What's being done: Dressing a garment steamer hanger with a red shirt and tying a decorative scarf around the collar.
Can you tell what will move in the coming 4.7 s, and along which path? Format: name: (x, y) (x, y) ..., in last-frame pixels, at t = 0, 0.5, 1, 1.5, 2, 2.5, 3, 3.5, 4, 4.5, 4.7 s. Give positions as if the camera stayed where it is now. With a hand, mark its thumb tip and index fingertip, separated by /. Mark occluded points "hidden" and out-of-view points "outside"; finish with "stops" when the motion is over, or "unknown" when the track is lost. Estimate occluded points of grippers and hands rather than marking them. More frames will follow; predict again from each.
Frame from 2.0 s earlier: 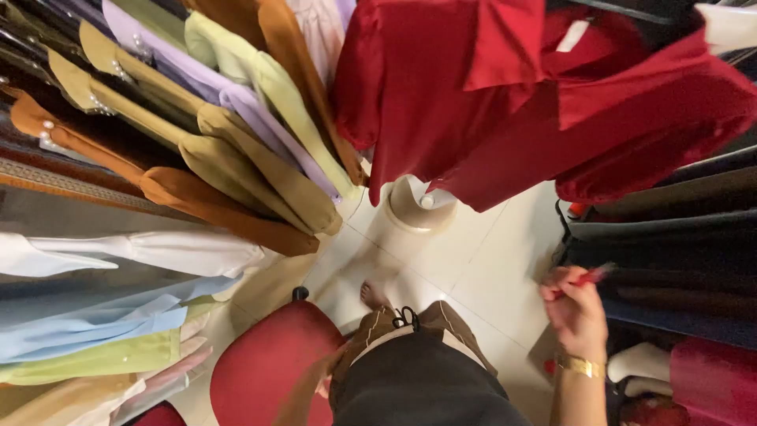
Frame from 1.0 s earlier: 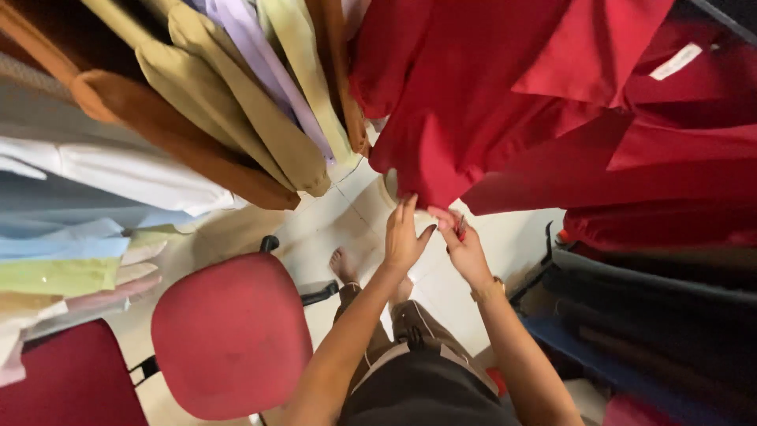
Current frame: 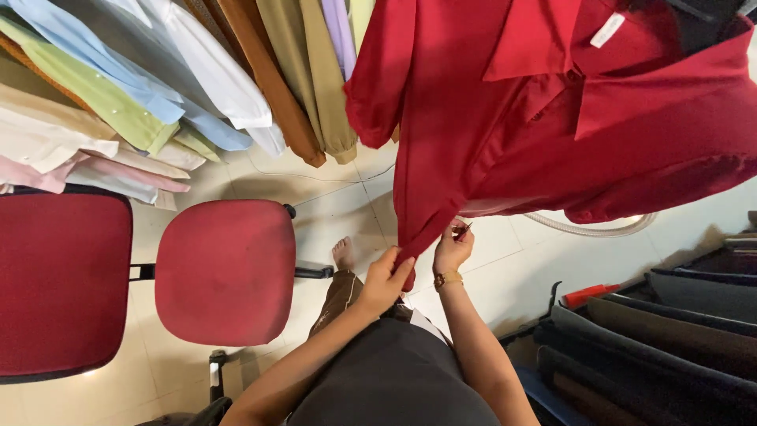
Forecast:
red satin shirt: (515, 124) (501, 127) (490, 133) (508, 145) (522, 160) (516, 160) (509, 165) (510, 160) (506, 148) stops
red thread snips: (462, 232) (437, 218) (453, 253) (470, 292) (479, 351) (484, 332) (467, 331) (463, 324) (449, 293) stops
left hand: (411, 260)/(412, 265) (391, 255)/(390, 253) (396, 268)/(394, 261) (386, 269)/(381, 269) (427, 299)/(432, 295) (397, 289)/(409, 283) (414, 310)/(412, 304) (405, 295)/(402, 292) (421, 285)/(420, 280) (425, 280)/(421, 277) (424, 279)/(423, 277)
right hand: (448, 220)/(454, 221) (417, 207)/(434, 211) (443, 212)/(446, 214) (458, 285)/(463, 284) (459, 344)/(461, 354) (467, 331)/(481, 353) (444, 338)/(439, 335) (438, 335)/(440, 329) (436, 286)/(440, 288) (430, 289)/(433, 292) (430, 290)/(431, 293)

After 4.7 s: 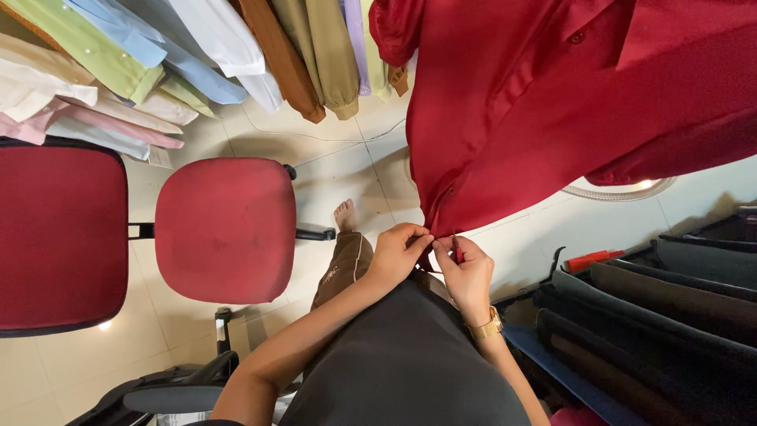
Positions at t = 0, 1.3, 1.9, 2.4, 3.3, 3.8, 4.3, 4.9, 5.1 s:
red thread snips: (457, 252) (469, 239) (482, 244) (469, 253) (481, 259) (460, 247) (485, 239) (516, 229) (515, 232)
left hand: (430, 236)/(429, 233) (438, 239)/(439, 230) (436, 242)/(436, 228) (439, 246)/(439, 232) (438, 244)/(437, 229) (439, 244)/(438, 230) (439, 243)/(437, 228) (455, 233)/(449, 213) (461, 176)/(452, 160)
right hand: (436, 246)/(438, 249) (448, 232)/(444, 241) (459, 235)/(458, 232) (455, 238)/(455, 239) (467, 244)/(463, 241) (452, 249)/(457, 247) (503, 241)/(488, 248) (502, 215)/(496, 215) (508, 222)/(494, 219)

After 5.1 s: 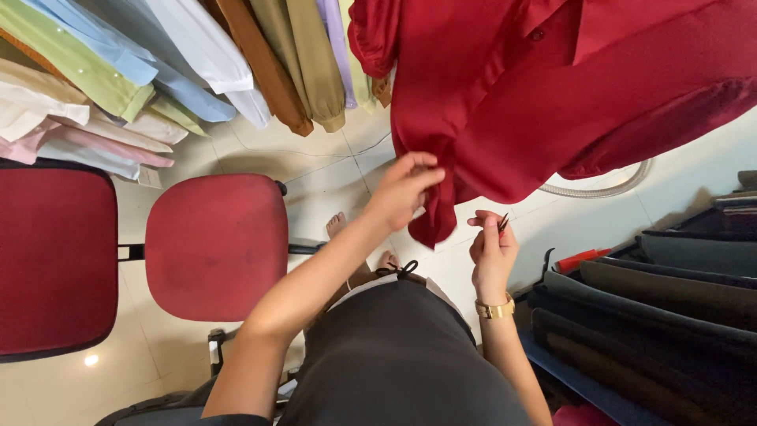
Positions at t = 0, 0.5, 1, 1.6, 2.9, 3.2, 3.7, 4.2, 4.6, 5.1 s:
red satin shirt: (509, 83) (527, 69) (529, 71) (531, 80) (518, 90) (516, 87) (514, 78) (515, 85) stops
red thread snips: (502, 225) (491, 201) (492, 203) (520, 209) (484, 242) (508, 244) (443, 218) (473, 226) (509, 236) (514, 234)
left hand: (446, 173)/(437, 159) (462, 110)/(455, 101) (454, 125)/(469, 114) (465, 203)/(471, 197) (463, 236)/(458, 237) (463, 229)/(463, 225) (413, 191)/(417, 203) (398, 178)/(398, 191) (470, 231)/(469, 173) (463, 216)/(464, 205)
right hand: (494, 216)/(480, 214) (472, 192)/(479, 173) (460, 190)/(466, 183) (504, 200)/(488, 192) (487, 237)/(472, 245) (526, 220)/(496, 223) (447, 204)/(428, 202) (448, 222)/(451, 214) (478, 225)/(504, 196) (491, 215)/(500, 203)

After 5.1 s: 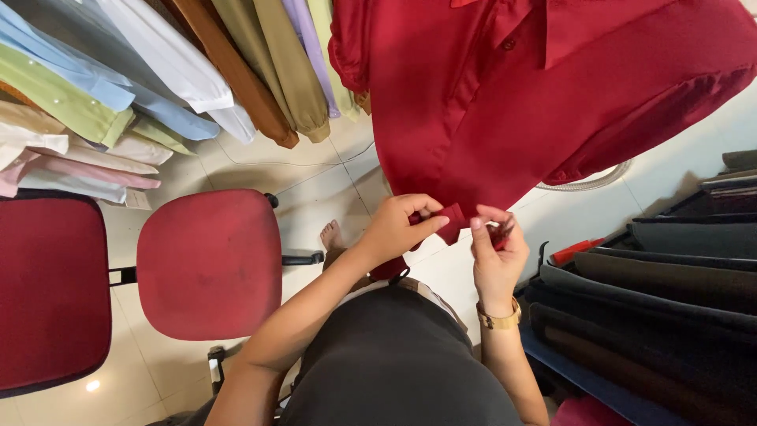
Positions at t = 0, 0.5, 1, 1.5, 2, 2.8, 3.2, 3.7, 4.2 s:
red thread snips: (499, 237) (475, 242) (514, 233) (490, 236) (479, 233) (533, 231) (538, 227) (505, 239) (498, 255)
left hand: (447, 223)/(447, 212) (451, 220)/(458, 222) (447, 211)/(454, 218) (448, 208)/(458, 211) (453, 217)/(464, 217) (450, 219)/(458, 220) (444, 216)/(454, 218) (442, 229)/(450, 229) (440, 229)/(428, 244)
right hand: (476, 220)/(483, 207) (457, 218)/(456, 211) (495, 214)/(482, 223) (487, 234)/(489, 228) (467, 234)/(480, 229) (540, 234)/(531, 218) (526, 212)/(511, 218) (483, 222)/(477, 222) (478, 239)/(478, 233)

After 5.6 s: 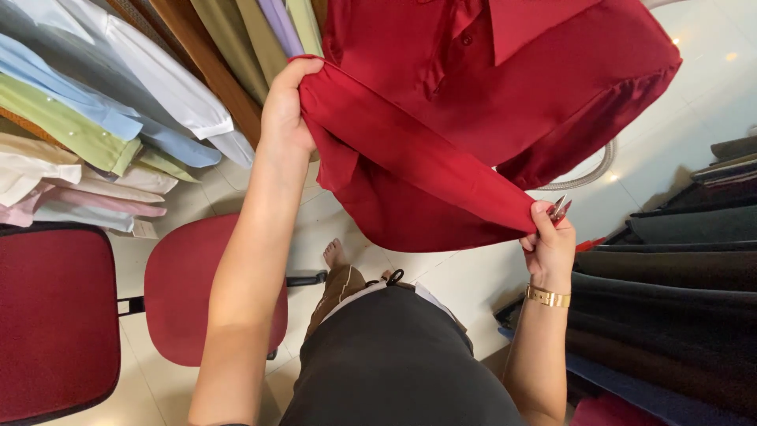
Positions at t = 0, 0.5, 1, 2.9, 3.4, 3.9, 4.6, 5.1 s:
red satin shirt: (473, 118) (469, 111) (467, 103) (528, 66) (563, 59) (541, 65) (464, 75) (465, 81)
red thread snips: (556, 213) (536, 216) (494, 203) (500, 145) (511, 132) (522, 124) (519, 153) (544, 176)
left hand: (321, 61)/(316, 70) (306, 6)/(296, 22) (310, 6)/(297, 29) unknown
right hand: (536, 203)/(537, 212) (527, 210)/(529, 205) (519, 204)/(503, 192) (465, 124)/(509, 123) (479, 103)/(525, 94) (487, 99)/(490, 109) (479, 137)/(477, 144) (513, 158)/(507, 167)

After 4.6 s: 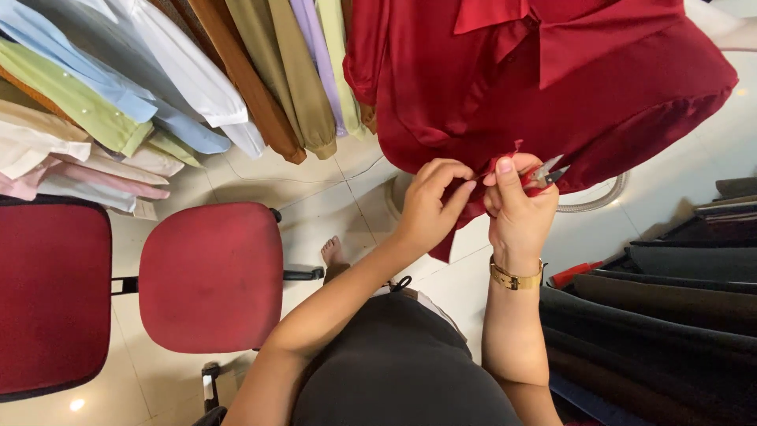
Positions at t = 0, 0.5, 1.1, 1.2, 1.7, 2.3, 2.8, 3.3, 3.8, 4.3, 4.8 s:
red satin shirt: (497, 95) (496, 100) (489, 108) stops
red thread snips: (543, 178) (565, 203) (527, 224) (531, 219) (488, 236) (529, 238) (545, 241) (566, 251) (503, 246) (514, 247) (485, 250)
left hand: (471, 181)/(473, 175) (458, 185)/(465, 194) (458, 223)/(464, 218) (455, 204)/(460, 203) (453, 199)/(458, 189) (449, 234)/(459, 229) (452, 220)/(464, 218) (448, 214)/(458, 211) (450, 209)/(458, 212) (441, 212)/(469, 222) (445, 210)/(470, 218)
right hand: (505, 157)/(501, 164) (536, 181)/(528, 190) (493, 208)/(490, 214) (504, 203)/(493, 211) (453, 224)/(459, 218) (490, 226)/(491, 224) (519, 221)/(510, 229) (538, 228)/(533, 235) (476, 222)/(472, 225) (487, 226)/(479, 235) (454, 229)/(463, 229)

